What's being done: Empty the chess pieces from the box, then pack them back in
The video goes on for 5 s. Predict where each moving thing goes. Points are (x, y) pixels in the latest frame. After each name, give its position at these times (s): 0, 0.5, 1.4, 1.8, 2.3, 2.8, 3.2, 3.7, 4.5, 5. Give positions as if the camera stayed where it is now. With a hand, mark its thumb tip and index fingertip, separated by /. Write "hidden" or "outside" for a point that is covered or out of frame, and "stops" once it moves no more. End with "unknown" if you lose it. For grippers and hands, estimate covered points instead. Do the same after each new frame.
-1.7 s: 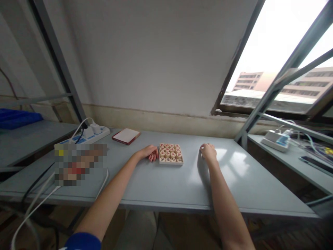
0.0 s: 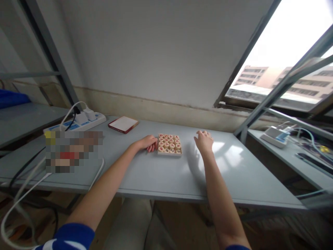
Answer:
round wooden chess piece: (203, 151) (203, 151) (203, 151) (203, 151) (183, 145) (182, 144) (181, 145) (180, 145) stops
right hand: (194, 138)/(195, 136) (184, 139)/(184, 137) (193, 153)/(192, 145) (201, 152)/(201, 147) (179, 150)/(178, 146) (177, 150)/(175, 146) stops

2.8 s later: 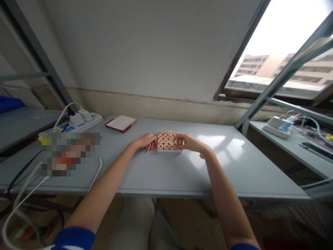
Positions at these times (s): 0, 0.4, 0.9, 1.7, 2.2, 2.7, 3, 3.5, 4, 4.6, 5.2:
round wooden chess piece: (202, 156) (202, 156) hidden hidden hidden hidden hidden (201, 155) (178, 147) stops
right hand: (177, 147)/(175, 142) (177, 144)/(176, 142) (177, 145)/(175, 142) (176, 145)/(174, 142) (177, 144)/(174, 140) (177, 144)/(174, 140) (177, 144)/(175, 139) (202, 156)/(202, 155) (182, 148)/(182, 145) stops

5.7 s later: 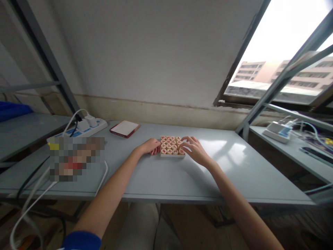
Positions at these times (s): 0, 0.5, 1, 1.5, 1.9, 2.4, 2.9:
printed chess box lid: (124, 129) (124, 129) (138, 124) (176, 129) (173, 134) (172, 138) (174, 144)
left hand: (160, 145)/(158, 152) (150, 135)/(149, 135) (141, 130)/(141, 131) (165, 134)/(167, 131) (167, 135)/(158, 124) (166, 140)/(164, 132) (168, 146)/(171, 140)
right hand: (182, 148)/(180, 149) (177, 150)/(175, 149) (188, 139)/(186, 141) (183, 148)/(191, 128) (183, 146)/(182, 133) (181, 149)/(180, 138) (182, 153)/(179, 146)

